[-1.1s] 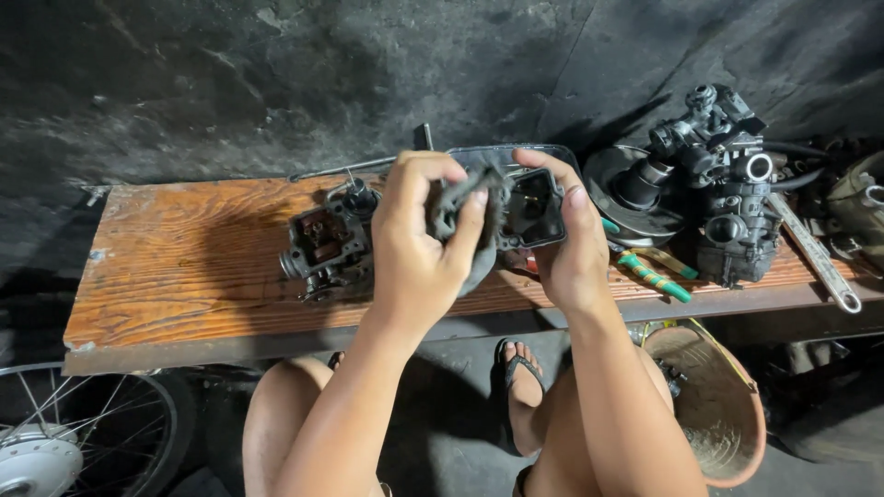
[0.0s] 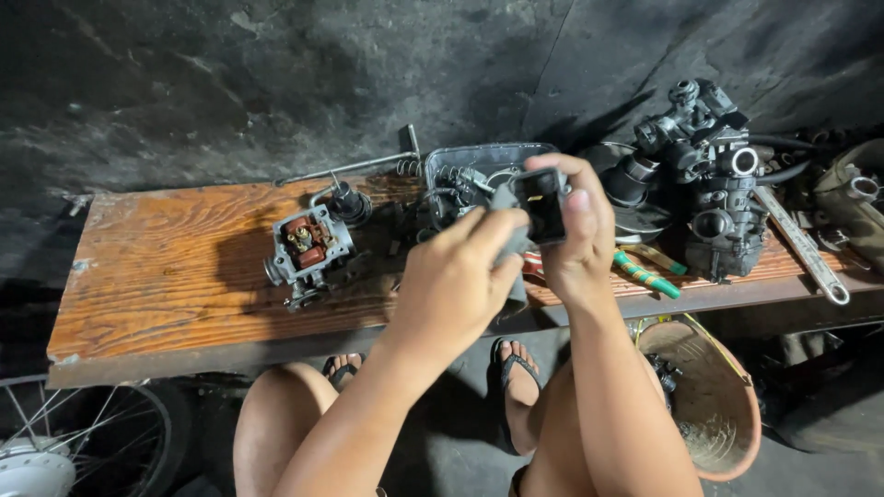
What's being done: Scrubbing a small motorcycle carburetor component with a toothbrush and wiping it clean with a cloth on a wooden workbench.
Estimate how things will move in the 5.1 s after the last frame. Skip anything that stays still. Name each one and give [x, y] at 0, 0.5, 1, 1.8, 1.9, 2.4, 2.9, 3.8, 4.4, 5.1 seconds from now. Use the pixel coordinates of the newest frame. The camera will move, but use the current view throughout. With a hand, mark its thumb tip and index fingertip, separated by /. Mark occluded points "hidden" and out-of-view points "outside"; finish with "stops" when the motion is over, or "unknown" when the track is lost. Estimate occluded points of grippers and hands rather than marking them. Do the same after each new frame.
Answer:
gray cleaning cloth: [508, 235] [483, 236] [513, 245] [471, 236] [472, 239] [483, 232] [415, 211] [459, 227] [494, 251] [502, 241]
metal carburetor float bowl: [537, 206] [534, 208] [528, 216] [511, 233] [510, 237] [508, 232] [536, 208] [521, 217] [522, 216] [530, 204]
left hand: [510, 256]/[523, 222] [474, 253]/[491, 183] [510, 272]/[523, 213] [479, 253]/[490, 174] [472, 250]/[487, 208] [486, 241]/[488, 197] [428, 188]/[399, 170] [446, 254]/[483, 200] [482, 272]/[500, 223] [471, 248]/[502, 220]
right hand: [581, 190]/[534, 169] [578, 195]/[529, 166] [565, 205]/[522, 180] [527, 212]/[490, 170] [521, 214]/[486, 169] [521, 212]/[488, 157] [572, 184]/[524, 151] [553, 198]/[511, 158] [555, 197]/[514, 158] [569, 194]/[532, 162]

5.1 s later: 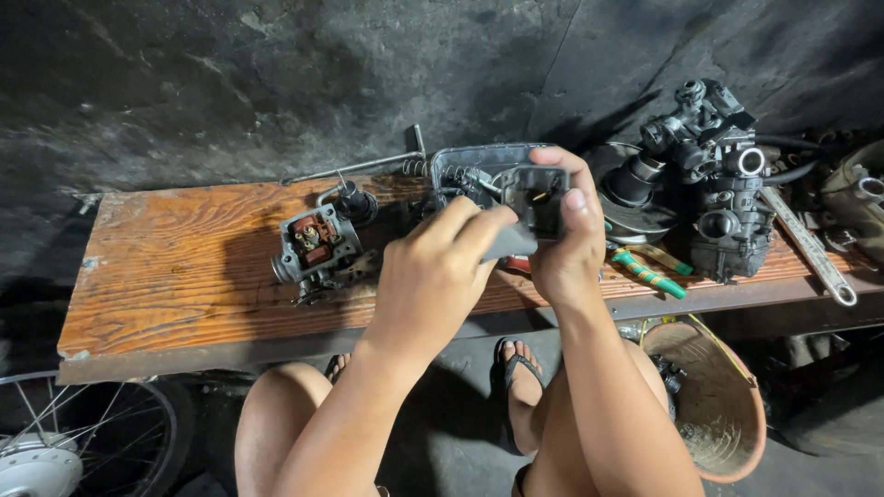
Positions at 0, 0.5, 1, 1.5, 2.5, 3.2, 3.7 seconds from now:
gray cleaning cloth: [507, 240] [501, 218] [483, 201] [483, 200] [493, 195] [477, 208] [465, 220]
metal carburetor float bowl: [535, 203] [527, 187] [524, 183] [520, 185] [544, 175] [529, 187] [509, 210]
left hand: [476, 247]/[507, 219] [514, 237]/[514, 192] [516, 232]/[514, 196] [511, 232]/[510, 195] [508, 232]/[515, 187] [502, 215]/[500, 168] [485, 193]/[501, 193]
right hand: [574, 193]/[537, 161] [552, 207]/[532, 146] [538, 218]/[542, 147] [535, 217]/[539, 151] [562, 203]/[568, 139] [522, 235]/[532, 169] [470, 259]/[508, 160]

